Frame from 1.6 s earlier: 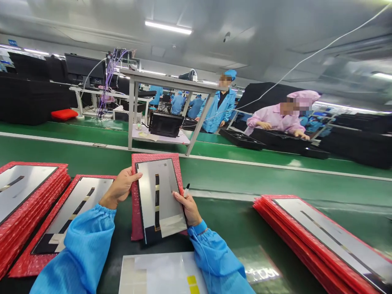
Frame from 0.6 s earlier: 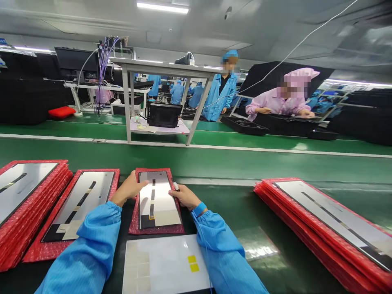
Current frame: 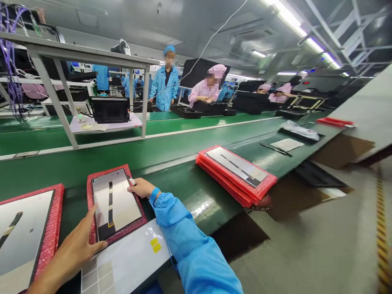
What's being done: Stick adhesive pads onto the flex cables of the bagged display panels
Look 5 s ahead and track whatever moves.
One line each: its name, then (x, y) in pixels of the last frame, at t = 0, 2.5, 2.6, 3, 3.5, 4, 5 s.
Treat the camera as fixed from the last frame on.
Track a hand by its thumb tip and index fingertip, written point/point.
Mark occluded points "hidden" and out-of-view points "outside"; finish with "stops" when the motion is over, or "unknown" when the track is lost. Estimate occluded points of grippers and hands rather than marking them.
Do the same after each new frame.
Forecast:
black tweezers with white grip: (131, 180) (148, 173) (146, 172) (133, 176) (136, 168) (130, 167) (145, 172)
right hand: (129, 190)/(133, 192) (140, 174)/(142, 180) (139, 174)/(141, 180) (132, 180)/(134, 183) (133, 172)/(135, 175) (129, 173)/(129, 171) (138, 176)/(142, 182)

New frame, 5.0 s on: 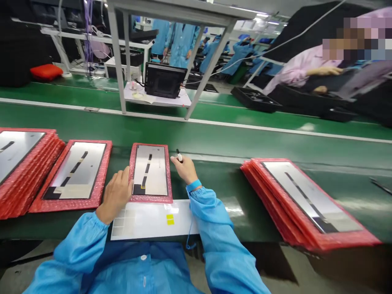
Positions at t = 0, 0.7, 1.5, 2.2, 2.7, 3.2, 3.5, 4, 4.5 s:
black tweezers with white grip: (179, 156) (199, 215) (189, 216) (188, 215) (189, 217) (187, 216) (187, 216) (198, 213) (183, 183)
yellow adhesive pad: (170, 217) (170, 217) (170, 217) (170, 217) (170, 217) (170, 217) (170, 217) (172, 212) (159, 184)
left hand: (131, 180)/(130, 169) (164, 248)/(173, 226) (166, 233)/(171, 221) (165, 232)/(171, 221) (164, 233)/(172, 222) (164, 233)/(172, 223) (163, 231)/(171, 222) (164, 231)/(173, 222) (140, 196)/(143, 193)
right hand: (172, 157)/(174, 164) (186, 211)/(184, 213) (176, 214)/(177, 213) (176, 213)/(177, 214) (175, 213)/(176, 213) (174, 213)/(175, 214) (175, 212)/(176, 213) (184, 209)/(186, 212) (169, 179)/(174, 182)

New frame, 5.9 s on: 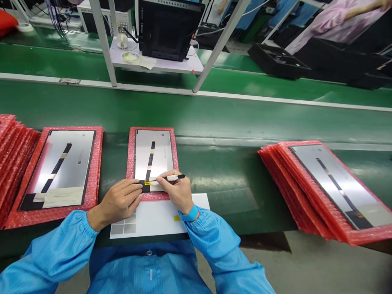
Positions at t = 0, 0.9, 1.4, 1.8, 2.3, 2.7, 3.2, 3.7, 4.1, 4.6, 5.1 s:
black tweezers with white grip: (171, 178) (171, 178) (170, 178) (173, 177) (173, 176) (174, 176) (173, 175) (197, 188) (228, 196) (172, 215) (172, 213)
white backing sheet of adhesive pads: (159, 216) (159, 216) (159, 216) (159, 216) (159, 216) (159, 216) (159, 216) (158, 221) (178, 219) (178, 220) (173, 219)
left hand: (140, 194)/(144, 192) (140, 194)/(144, 192) (141, 196)/(148, 192) (145, 204)/(151, 191) (150, 217)/(156, 190) (148, 213)/(152, 187) (159, 215)/(154, 184) (119, 230)/(125, 218) (138, 239)/(143, 228) (150, 244)/(156, 219) (151, 245)/(155, 220)
right hand: (157, 177)/(161, 180) (158, 177)/(161, 180) (157, 177)/(161, 180) (158, 175)/(163, 178) (160, 173)/(165, 177) (161, 173)/(165, 177) (159, 174)/(165, 175) (180, 184)/(181, 184) (213, 190)/(216, 192) (158, 216)/(159, 213) (158, 212)/(160, 212)

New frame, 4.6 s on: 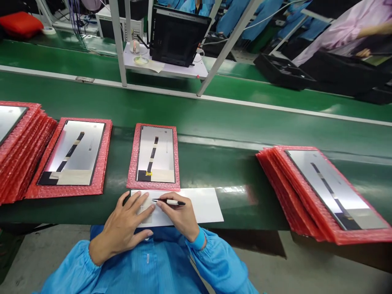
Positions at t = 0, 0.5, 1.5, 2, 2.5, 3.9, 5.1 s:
black tweezers with white grip: (171, 202) (171, 200) (170, 200) (181, 206) (203, 167) (173, 170) (173, 170)
grey adhesive pad: hidden hidden (149, 202) (152, 204) (169, 166) (150, 174) (150, 173)
left hand: (148, 228)/(155, 206) (149, 229)/(155, 206) (148, 232)/(155, 207) (151, 238)/(155, 208) (152, 200)/(151, 184) (142, 182)/(146, 181) (141, 183)/(146, 182)
right hand: (158, 201)/(159, 200) (158, 199)/(159, 199) (158, 199)/(160, 200) (165, 206)/(168, 206) (184, 162)/(188, 165) (162, 169)/(166, 172) (162, 169)/(166, 172)

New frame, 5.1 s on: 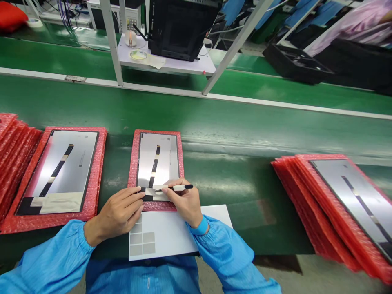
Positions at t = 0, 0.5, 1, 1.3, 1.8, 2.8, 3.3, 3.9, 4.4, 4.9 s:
black tweezers with white grip: (177, 188) (176, 188) (176, 187) (176, 187) (175, 187) (167, 185) (173, 183) (182, 182) stops
left hand: (140, 205)/(145, 203) (143, 212)/(148, 201) (143, 210)/(149, 201) (144, 209)/(148, 201) (145, 216)/(152, 199) unknown
right hand: (164, 187)/(168, 189) (163, 186)/(168, 189) (163, 186)/(168, 189) (163, 186)/(167, 189) (163, 186)/(168, 188) (152, 189)/(163, 187) unknown

